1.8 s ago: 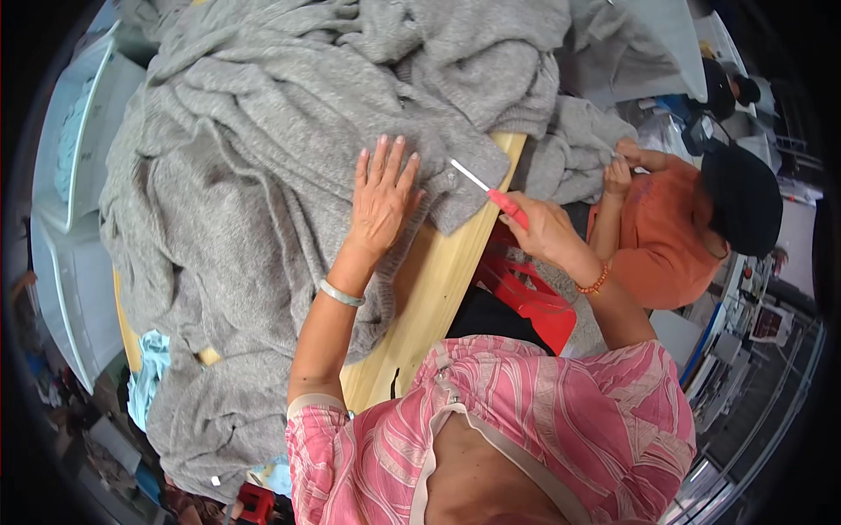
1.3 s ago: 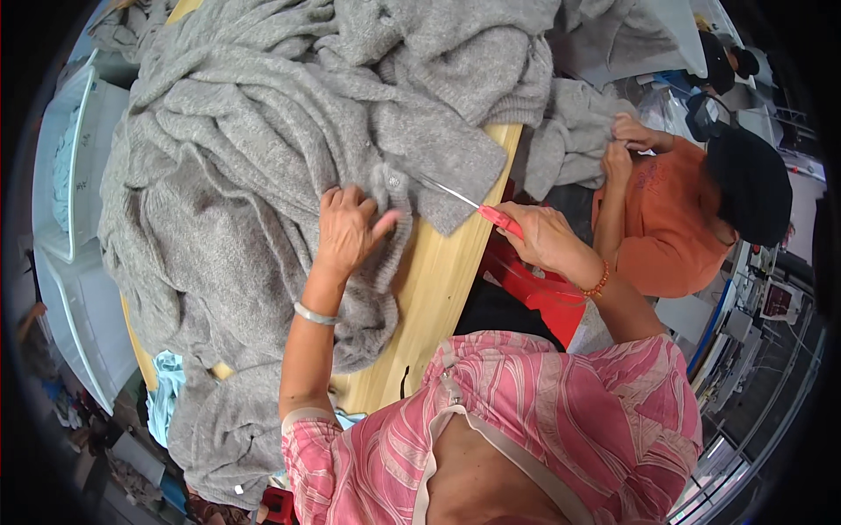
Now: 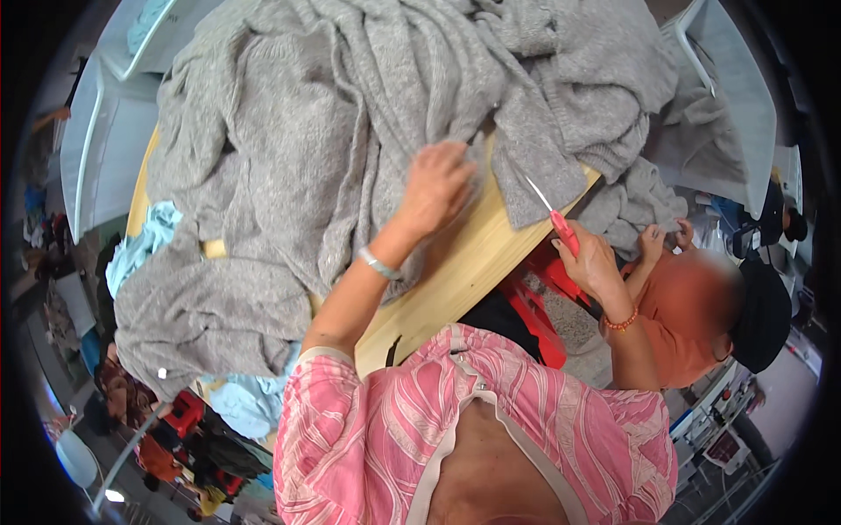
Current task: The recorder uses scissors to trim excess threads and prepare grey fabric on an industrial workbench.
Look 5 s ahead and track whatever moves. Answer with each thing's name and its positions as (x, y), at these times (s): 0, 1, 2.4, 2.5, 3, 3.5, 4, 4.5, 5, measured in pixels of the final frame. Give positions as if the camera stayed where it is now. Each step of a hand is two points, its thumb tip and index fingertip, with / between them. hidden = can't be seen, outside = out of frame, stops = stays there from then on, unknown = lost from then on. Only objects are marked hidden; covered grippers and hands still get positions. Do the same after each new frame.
red-handled air blow gun with metal nozzle: (560, 226) (438, 273) (456, 318) (459, 317) (463, 305) (468, 301) (461, 295) (471, 307) (455, 312)
grey knit cardigan: (344, 138) (350, 171) (346, 187) (352, 189) (344, 187) (342, 137) (353, 159) (356, 183) (351, 189)
left hand: (457, 182)/(465, 155) (348, 233)/(352, 228) (352, 255)/(333, 239) (359, 262)/(342, 244) (378, 263)/(357, 243) (419, 264)/(414, 242) (410, 258)/(408, 233) (396, 311)/(390, 293) (373, 293)/(377, 282)
right hand: (558, 243)/(563, 226) (450, 297)/(455, 283) (470, 328)/(471, 317) (472, 327)/(473, 317) (477, 319)/(480, 304) (480, 315)/(487, 302) (474, 313)/(478, 300) (481, 320)/(483, 308) (467, 327)/(469, 314)

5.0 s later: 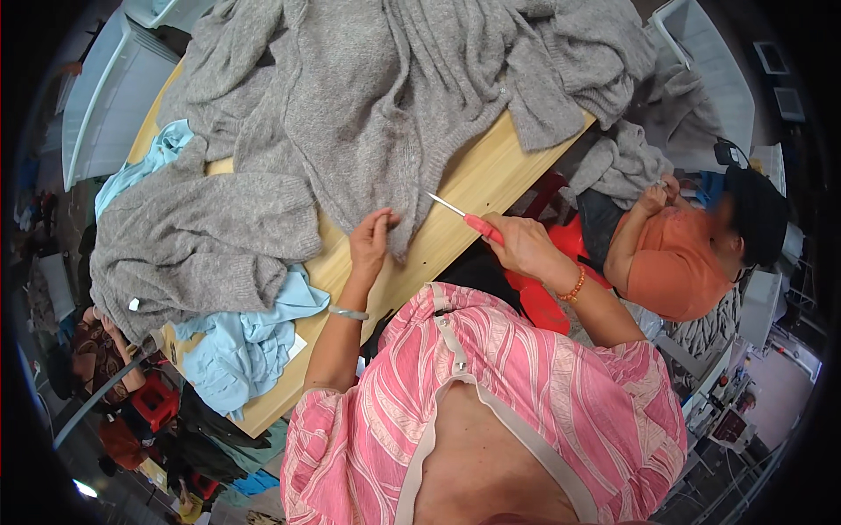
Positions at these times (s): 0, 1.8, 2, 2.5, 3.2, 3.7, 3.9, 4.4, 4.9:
red-handled air blow gun with metal nozzle: (478, 224) (466, 183) (487, 188) (475, 247) (518, 198) (516, 169) (445, 226) hidden hidden
grey knit cardigan: (378, 112) (377, 80) (369, 106) (373, 88) (376, 56) (336, 37) (323, 78) (303, 168) outside
left hand: (387, 219)/(392, 209) (365, 118)/(375, 114) (302, 146)/(319, 133) (392, 217)/(386, 201) (431, 145)/(425, 124) (123, 236)/(96, 200) unknown
right hand: (491, 239)/(492, 227) (481, 199)/(483, 187) (498, 202)/(496, 189) (498, 259)/(502, 252) (523, 214)/(525, 204) (523, 186)/(523, 176) (469, 240)/(462, 230) (486, 157)/(463, 121) unknown

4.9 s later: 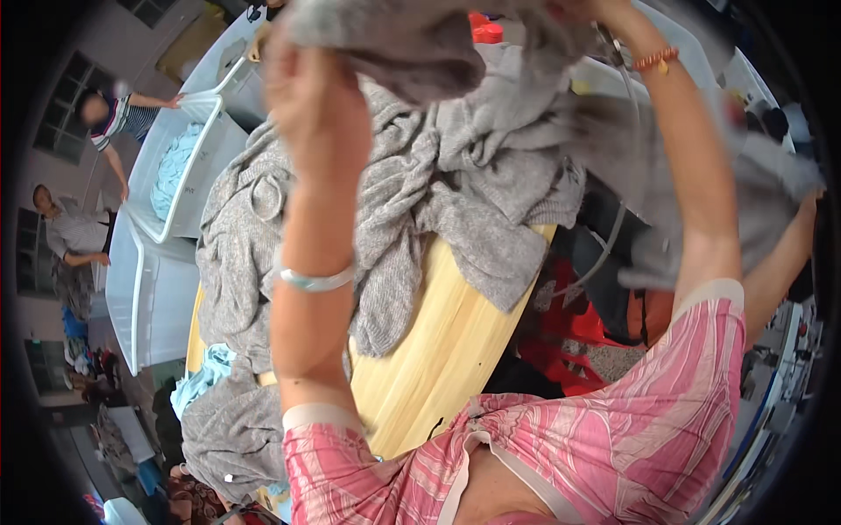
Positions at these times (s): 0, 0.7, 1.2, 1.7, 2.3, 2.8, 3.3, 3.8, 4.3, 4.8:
red-handled air blow gun with metal nozzle: hidden (546, 213) (475, 318) (395, 331) (449, 334) (452, 366) (464, 356) (427, 385) (454, 324) (443, 258)
grey knit cardigan: (434, 39) (507, 128) stops
grey knit cardigan: (368, 197) (328, 210) (343, 293) (352, 301) (346, 312) (351, 304) (347, 297) (334, 272) (336, 262) (329, 259)
left hand: (331, 39)/(312, 4) (372, 224)/(382, 201) (398, 400)/(396, 383) (335, 326)/(319, 311) (432, 365)/(423, 346) (442, 342)/(429, 319) (438, 343)/(430, 322) (367, 357)/(360, 352) (327, 253)/(344, 251) (361, 216)/(362, 212)
right hand: outside (547, 232)/(547, 210) (493, 320)/(479, 300) (414, 327)/(403, 307) (459, 335)/(453, 319) (469, 369)/(470, 359) (479, 361)/(481, 348) (451, 383)/(454, 375) (470, 329)/(462, 312) (460, 274)/(458, 255)

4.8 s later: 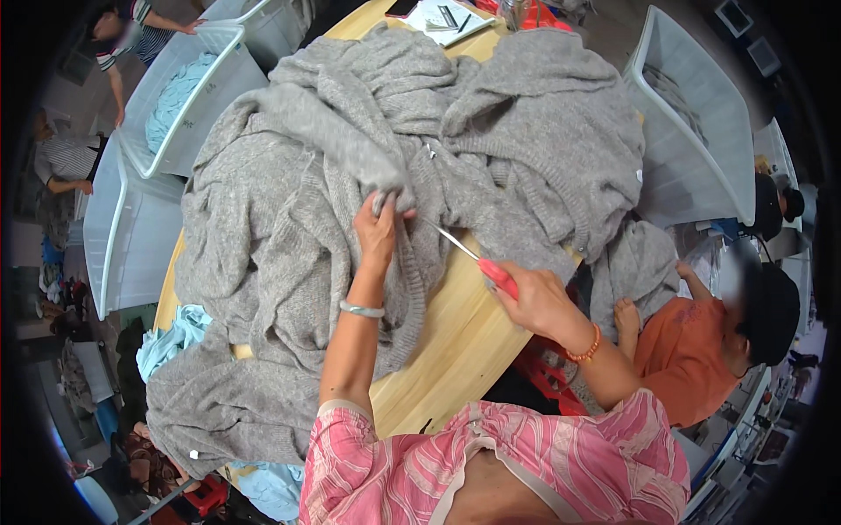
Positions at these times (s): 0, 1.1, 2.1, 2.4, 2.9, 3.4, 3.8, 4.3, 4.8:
red-handled air blow gun with metal nozzle: (493, 272) (489, 326) (444, 374) (388, 410) (370, 416) (395, 443) stops
grey knit cardigan: (342, 236) (334, 266) (208, 433) outside outside (211, 516) (268, 409) (370, 313) (385, 335)
left hand: (392, 195)/(393, 190) (362, 285)/(368, 281) outside outside unknown
right hand: (498, 289)/(498, 267) (496, 345)/(499, 331) (461, 378)/(457, 368) (399, 395)/(393, 389) (386, 413)/(369, 400) (385, 437)/(364, 410) (354, 358)/(326, 325) (404, 260)/(403, 234) (478, 244)/(468, 237)

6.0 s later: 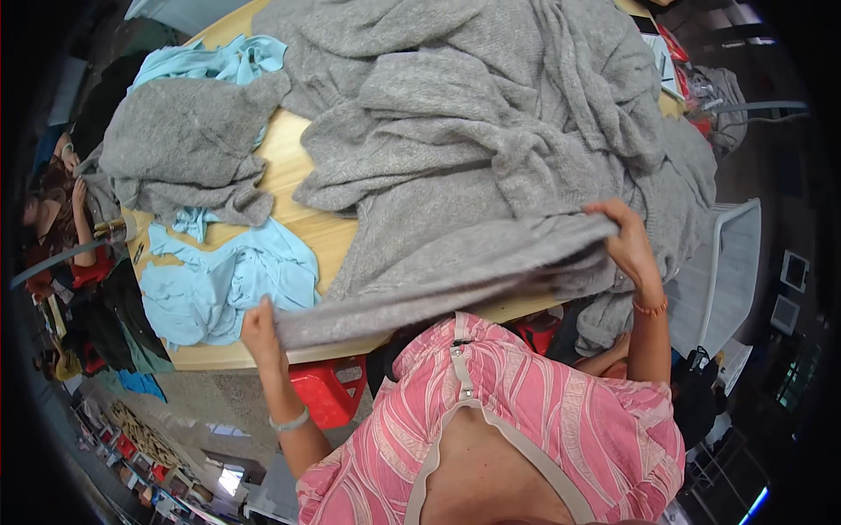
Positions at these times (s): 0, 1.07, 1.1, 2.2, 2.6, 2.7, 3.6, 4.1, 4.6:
grey knit cardigan: (467, 217) (472, 194) (469, 197) (466, 193) (470, 192) (478, 185) (479, 171) (466, 169) (476, 175)
left hand: (265, 296)/(267, 306) (417, 260)/(404, 236) (414, 265)/(401, 241) (406, 272)/(404, 272) (397, 225)/(397, 228) (406, 227)/(403, 226) (427, 254)/(429, 258) (415, 264)/(408, 247) (421, 260)/(420, 255)
right hand: (609, 228)/(593, 201) (583, 218)/(579, 203) (553, 228)/(548, 216) (427, 274)/(428, 266) (427, 285)/(425, 273) (430, 279)/(427, 269) (439, 269)/(428, 255) (431, 263)/(424, 247) (440, 269)/(438, 258)

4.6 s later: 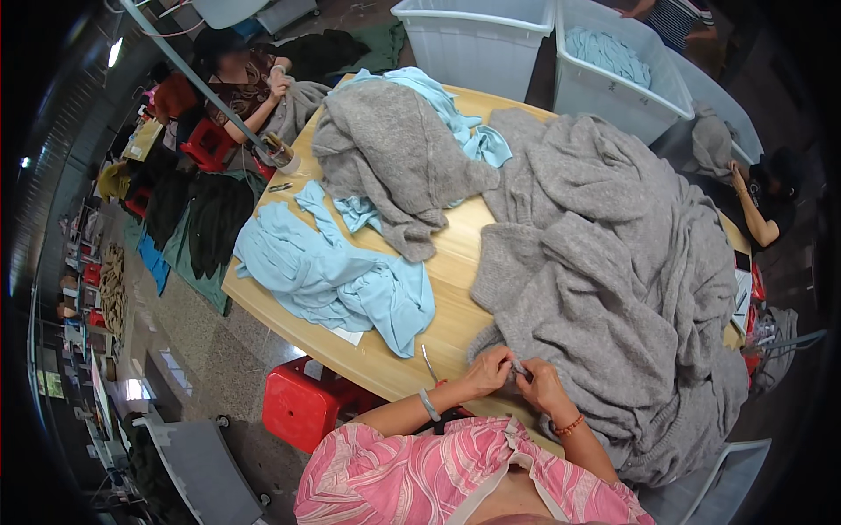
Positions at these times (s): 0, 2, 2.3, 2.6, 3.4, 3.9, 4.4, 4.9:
grey knit cardigan: (585, 322) (579, 342) (580, 342) (582, 344) (574, 346) (573, 345) (572, 346) (586, 342)
left hand: (509, 361)/(510, 358) (508, 361)/(518, 346) (505, 374)/(500, 370) (503, 373)/(496, 372) (480, 386)/(482, 382) (476, 383)/(481, 380) (487, 356)/(488, 353) (498, 363)/(497, 364)
right hand: (520, 375)/(523, 367) (521, 376)/(522, 373) (521, 366)/(517, 380) (518, 365)/(514, 375) (498, 395)/(501, 392) (495, 391)/(496, 388) (489, 386)/(488, 382) (499, 377)/(505, 368)

